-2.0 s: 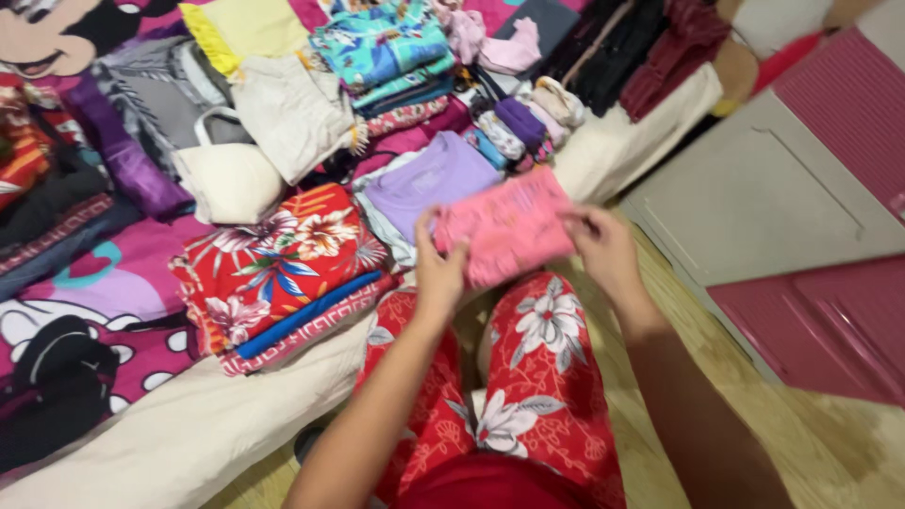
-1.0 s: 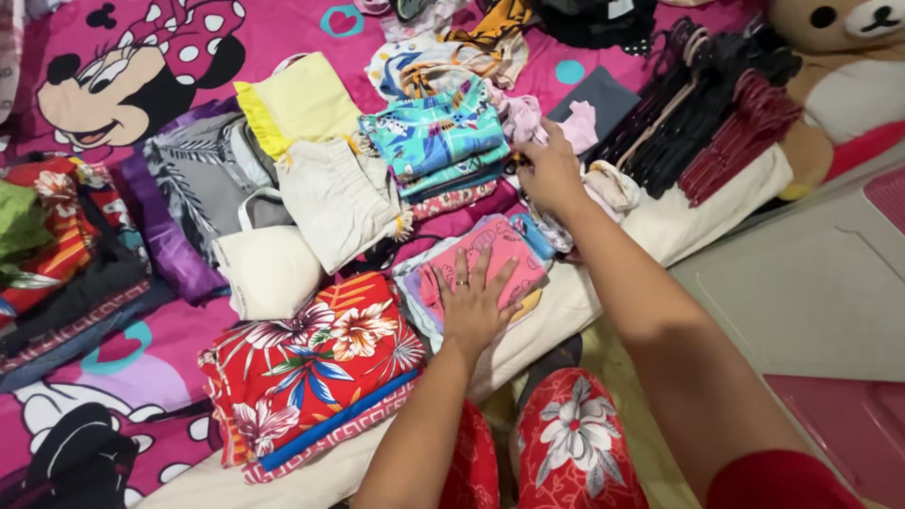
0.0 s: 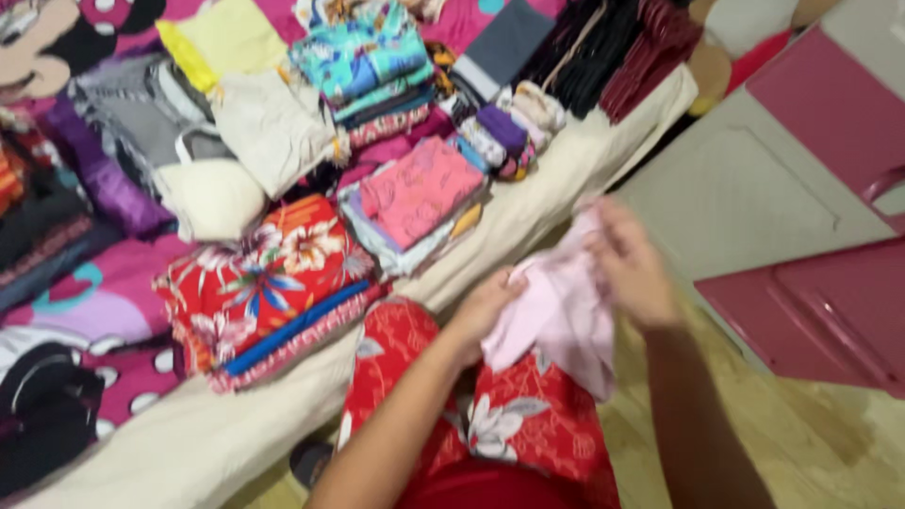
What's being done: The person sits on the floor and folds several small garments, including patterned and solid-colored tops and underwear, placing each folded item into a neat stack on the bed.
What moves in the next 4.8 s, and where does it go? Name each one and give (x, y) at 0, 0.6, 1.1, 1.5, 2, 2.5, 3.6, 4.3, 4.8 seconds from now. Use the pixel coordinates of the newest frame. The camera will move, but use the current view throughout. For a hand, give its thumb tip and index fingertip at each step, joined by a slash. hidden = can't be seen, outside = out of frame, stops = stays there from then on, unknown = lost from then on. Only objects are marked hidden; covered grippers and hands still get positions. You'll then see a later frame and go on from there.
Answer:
light pink ice cream camisole: (559, 308) (542, 318) (556, 348) (560, 335) (554, 343) (562, 342) (540, 339) (547, 342) (544, 335)
left hand: (521, 285)/(533, 278) (534, 311)/(537, 315) (524, 304)/(527, 305) (501, 290)/(513, 294) (509, 311)/(521, 311) (532, 342)/(530, 322) (462, 289)/(502, 285) (539, 347)/(535, 325) (521, 278)/(530, 274)
right hand: (592, 243)/(593, 206) (555, 323)/(550, 316) (570, 327)/(569, 328) (598, 316)/(585, 323) (599, 333)/(596, 298) (603, 308)/(579, 296) (594, 328)/(587, 312) (572, 347)/(580, 311) (589, 326)/(595, 306)

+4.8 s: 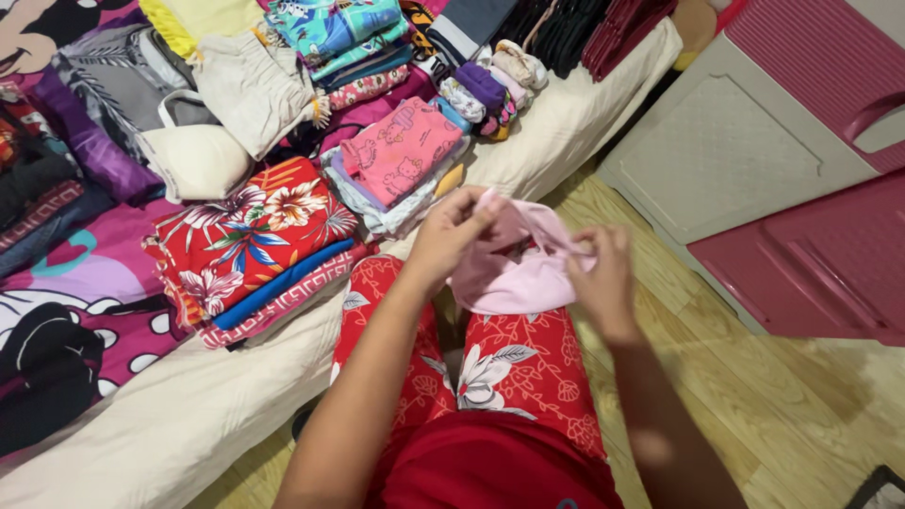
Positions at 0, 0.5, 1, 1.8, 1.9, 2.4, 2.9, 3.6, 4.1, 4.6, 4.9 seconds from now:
light pink ice cream camisole: (519, 259) (510, 204) (535, 241) (518, 305) (518, 294) (528, 245) (537, 143) (578, 121) (584, 173) (531, 296) (582, 200)
left hand: (495, 207)/(505, 204) (493, 135)/(506, 111) (463, 295)/(471, 296) (462, 226)/(475, 226) (469, 219)/(476, 216) (483, 120)/(481, 107) (413, 71)/(399, 44) (420, 66)/(405, 63) (402, 105)/(458, 111) (449, 256)/(459, 264) (448, 157)/(464, 156)
right hand: (570, 262)/(575, 242) (569, 172)/(550, 173) (646, 277)/(639, 298) (571, 229)/(569, 207) (594, 191)/(586, 176) (582, 171)/(581, 147) (707, 94)/(706, 80) (767, 80)/(795, 70) (780, 123)/(755, 106) (601, 281)/(575, 284) (705, 192)/(679, 173)

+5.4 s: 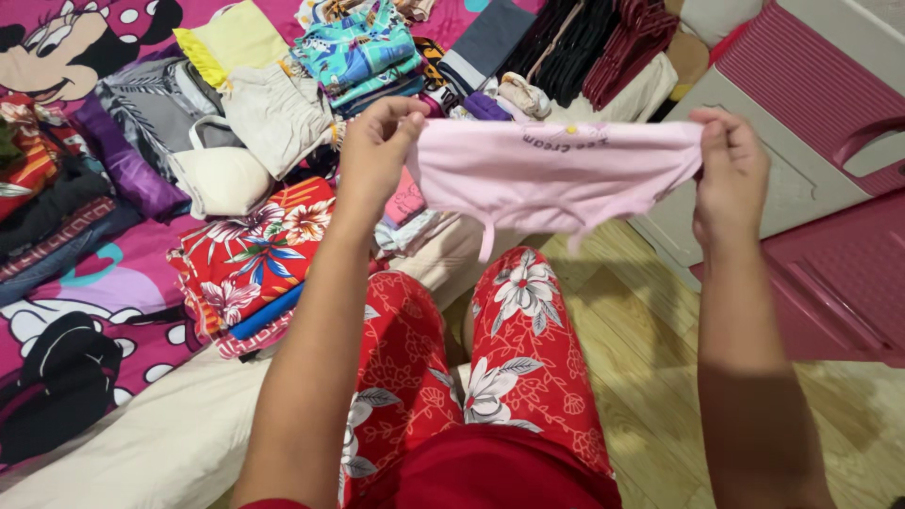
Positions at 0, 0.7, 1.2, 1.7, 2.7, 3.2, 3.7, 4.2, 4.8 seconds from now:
light pink ice cream camisole: (554, 170) (556, 152) (547, 184) (561, 217) outside (364, 17) (364, 38) (352, 56) (362, 46)
left hand: (422, 117)/(425, 109) (423, 133)/(415, 120) (540, 197)/(543, 177) (495, 226)/(512, 170) (339, 42)/(344, 15) (346, 42)/(326, 9) (384, 63)/(368, 43) (407, 91)/(378, 54) (404, 88)/(379, 59)
right hand: (708, 125)/(702, 114) (699, 137)/(708, 133) (557, 210)/(553, 191) (610, 214)/(630, 169) (487, 179)/(482, 169) (441, 85)/(440, 75) (429, 64)/(434, 64) (380, 59)/(392, 60) (346, 62)/(348, 66)

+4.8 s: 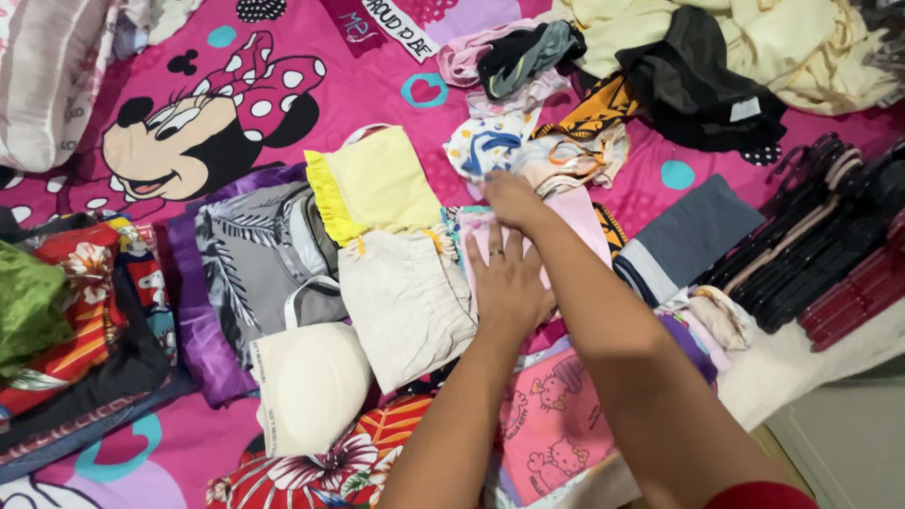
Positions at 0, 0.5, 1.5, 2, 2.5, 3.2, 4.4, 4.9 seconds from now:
white dotted top with blue trim: (492, 150) (751, 403) hidden hidden outside hidden hidden hidden
left hand: (565, 282)/(539, 230) (569, 278)/(546, 221) outside outside outside outside outside outside
right hand: (481, 186)/(479, 183) (729, 329)/(710, 359) outside outside outside outside outside outside

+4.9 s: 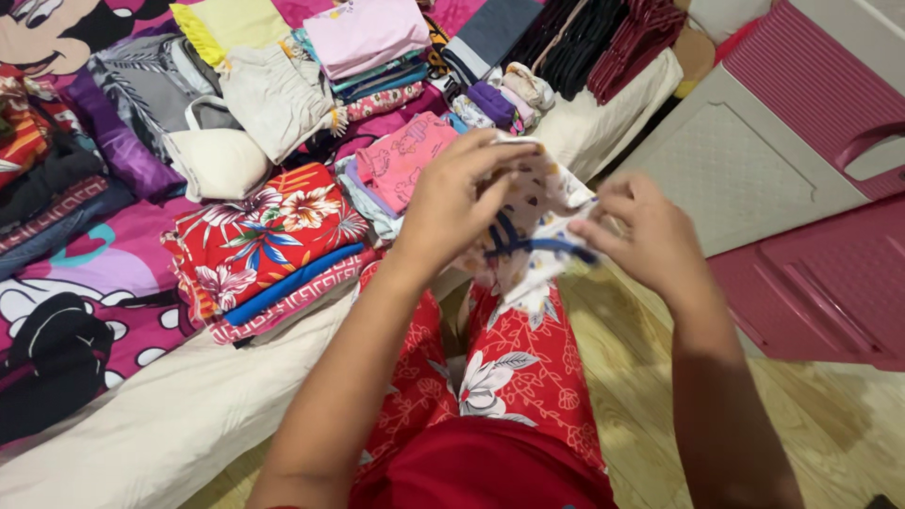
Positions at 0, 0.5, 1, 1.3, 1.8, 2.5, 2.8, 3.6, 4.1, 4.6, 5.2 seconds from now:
white dotted top with blue trim: (534, 226) (507, 225) (539, 223) (554, 180) (548, 200) (536, 311) (542, 305) (544, 255) (535, 269) (531, 266) (416, 142)
left hand: (518, 185)/(537, 150) (485, 197)/(539, 184) (466, 165)/(496, 156) (541, 230)/(520, 189) (510, 175)/(508, 161) (545, 319)/(559, 291) (504, 330)/(538, 293) (529, 277)/(498, 247) (490, 259)/(481, 243) (502, 247)/(482, 224) (392, 150)/(386, 129)
right hand: (573, 231)/(589, 231) (558, 229)/(556, 222) (570, 202)/(555, 201) (569, 190)/(559, 169) (606, 197)/(630, 177) (572, 336)/(553, 307) (583, 326)/(570, 305) (589, 244)/(583, 254) (574, 259)/(589, 253) (560, 265)/(561, 251) (446, 137)/(444, 118)

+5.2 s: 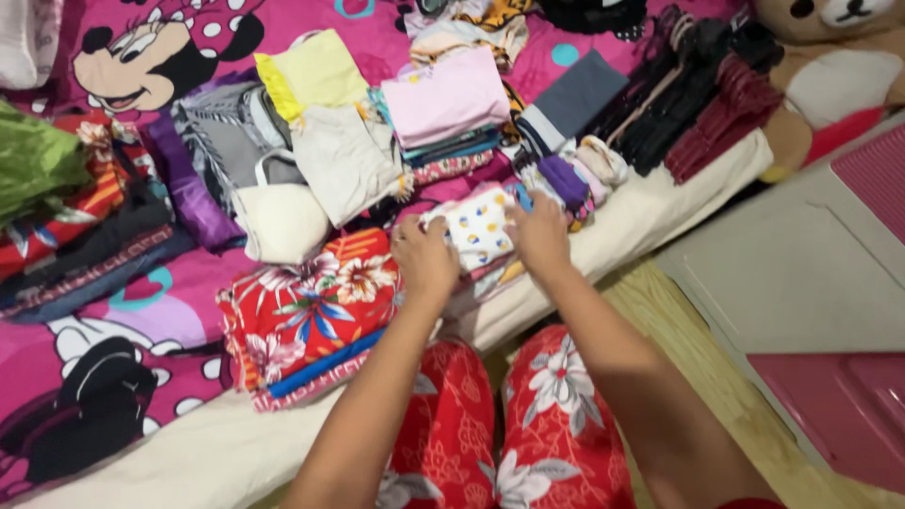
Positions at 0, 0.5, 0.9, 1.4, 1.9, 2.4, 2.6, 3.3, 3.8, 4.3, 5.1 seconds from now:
orange and black patterned top: (467, 35) (467, 35) (467, 35) (469, 35) (612, 80) (613, 359) (583, 394) (582, 440) (577, 408) (572, 403) (653, 478)
left hand: (449, 238)/(445, 215) (513, 245)/(513, 215) (514, 247)/(514, 216) (510, 252)/(510, 220) (568, 266)/(543, 216) (584, 338)/(596, 294) (603, 376)/(622, 341) (533, 359)/(577, 373) (525, 355)/(519, 345) (552, 375)/(522, 371) (585, 336)/(577, 262)
right hand: (506, 224)/(507, 205) (547, 180)/(549, 165) (520, 113)/(518, 96) (535, 38)/outside (734, 74)/outside (672, 324)/(638, 293) (635, 351)/(619, 335) (643, 395)/(634, 386) (573, 388)/(608, 337) (582, 365)/(592, 356) (757, 383)/(760, 360)

